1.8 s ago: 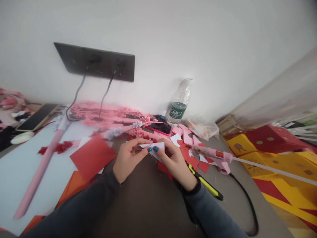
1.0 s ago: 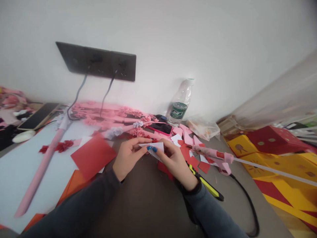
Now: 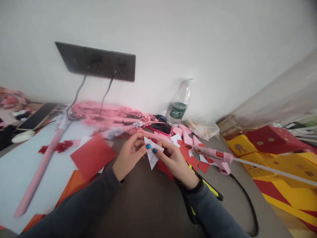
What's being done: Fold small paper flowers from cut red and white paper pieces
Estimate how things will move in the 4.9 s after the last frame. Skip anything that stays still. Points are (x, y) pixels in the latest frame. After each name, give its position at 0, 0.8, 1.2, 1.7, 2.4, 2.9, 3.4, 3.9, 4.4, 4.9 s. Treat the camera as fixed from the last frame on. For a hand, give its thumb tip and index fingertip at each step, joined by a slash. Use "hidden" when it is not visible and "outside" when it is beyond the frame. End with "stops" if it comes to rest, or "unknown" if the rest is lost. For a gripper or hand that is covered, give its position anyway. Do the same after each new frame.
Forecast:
small white folded paper: (153, 151) (152, 143) (150, 144) (148, 144) (147, 145) (150, 147) stops
left hand: (150, 145)/(147, 139) (153, 151)/(152, 151) (152, 148)/(150, 147) (148, 146)/(145, 135) (152, 150)/(151, 144) (151, 148)/(154, 146) (153, 148)/(153, 145) (152, 148)/(149, 146) (154, 148)/(147, 147) (154, 148)/(150, 148)
right hand: (152, 148)/(158, 156) (153, 146)/(155, 149) (155, 145)/(158, 148) (164, 141)/(165, 144) (157, 146)/(156, 147) (158, 147)/(155, 151) (156, 148)/(154, 153) (154, 147)/(156, 143) (154, 146)/(157, 151) (154, 147)/(154, 150)

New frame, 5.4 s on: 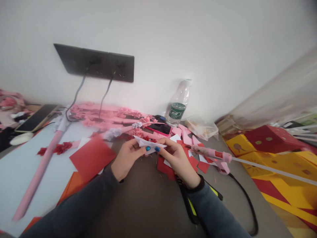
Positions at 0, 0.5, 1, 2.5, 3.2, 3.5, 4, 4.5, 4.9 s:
small white folded paper: (150, 145) (151, 146) (147, 145) (148, 152) (148, 153) (150, 154) (148, 154) (147, 157) (147, 159)
left hand: (152, 148)/(149, 146) (154, 150)/(151, 149) (149, 143)/(147, 136) (153, 155)/(152, 151) (154, 157)/(144, 152) (157, 154)/(150, 149) (151, 146)/(151, 148) (150, 146)/(148, 150) (150, 147)/(147, 152)
right hand: (155, 146)/(155, 148) (155, 147)/(155, 150) (156, 150)/(149, 150) (154, 148)/(155, 149) (150, 148)/(154, 155) stops

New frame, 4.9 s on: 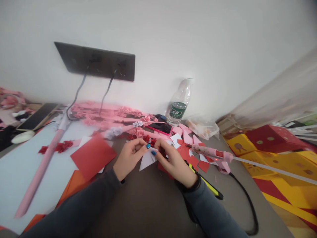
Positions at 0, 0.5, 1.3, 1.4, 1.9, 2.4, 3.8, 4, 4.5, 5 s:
small white folded paper: (148, 158) (151, 156) (158, 148) (157, 148) (151, 148) (151, 152) (154, 154) stops
left hand: (151, 146)/(148, 151) (150, 147)/(149, 150) (150, 152)/(155, 154) (151, 153)/(154, 154) (149, 144)/(145, 143) (151, 147)/(152, 146) (157, 155)/(154, 148) (158, 159)/(155, 146) (159, 158)/(154, 149) (157, 153)/(153, 154)
right hand: (153, 150)/(157, 155) (155, 145)/(156, 149) (162, 141)/(163, 145) (160, 142)/(162, 146) (155, 144)/(157, 149) (153, 146)/(155, 151) (161, 144)/(162, 152) stops

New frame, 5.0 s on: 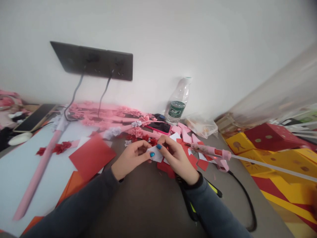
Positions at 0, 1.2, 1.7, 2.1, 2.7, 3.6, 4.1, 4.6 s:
small white folded paper: (156, 153) (152, 147) (153, 148) (150, 148) (148, 149) (149, 150) (148, 153) (151, 145)
left hand: (156, 153)/(153, 154) (152, 149)/(155, 144) (153, 151)/(152, 146) (153, 150)/(154, 140) (150, 145)/(148, 142) (150, 144)/(148, 145) (151, 146)/(149, 148) (153, 146)/(150, 142)
right hand: (158, 144)/(160, 151) (162, 144)/(154, 142) (162, 145)/(156, 143) (157, 145)/(150, 144) (157, 143)/(153, 140) (151, 147)/(154, 150) (152, 148)/(155, 155) (158, 140)/(160, 150)

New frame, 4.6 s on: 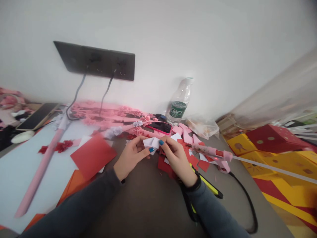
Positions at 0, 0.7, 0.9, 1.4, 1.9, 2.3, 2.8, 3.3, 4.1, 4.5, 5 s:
left hand: (154, 146)/(151, 142) (149, 146)/(148, 140) (147, 146)/(147, 143) (145, 145)/(149, 141) (147, 145)/(154, 139) (143, 148)/(152, 135) (144, 147)/(152, 136) (150, 141)/(153, 139) (149, 144)/(152, 144) (150, 145)/(149, 148) (151, 146)/(149, 149)
right hand: (159, 140)/(160, 150) (155, 146)/(159, 153) (155, 148)/(157, 156) (155, 149)/(157, 156) (154, 148)/(155, 152) (152, 150)/(155, 154) (151, 148)/(155, 152) (154, 145)/(153, 147) (155, 144)/(152, 148) stops

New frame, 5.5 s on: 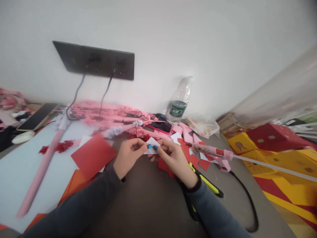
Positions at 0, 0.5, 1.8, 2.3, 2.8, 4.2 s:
left hand: (150, 145)/(147, 151) (152, 144)/(148, 150) (153, 146)/(149, 151) (152, 143)/(154, 140) (152, 145)/(155, 143) (156, 146)/(154, 148)
right hand: (153, 146)/(152, 150) (156, 144)/(155, 148) (155, 145)/(154, 147) (155, 146)/(154, 144) (155, 146)/(155, 139) (160, 151)/(153, 150)

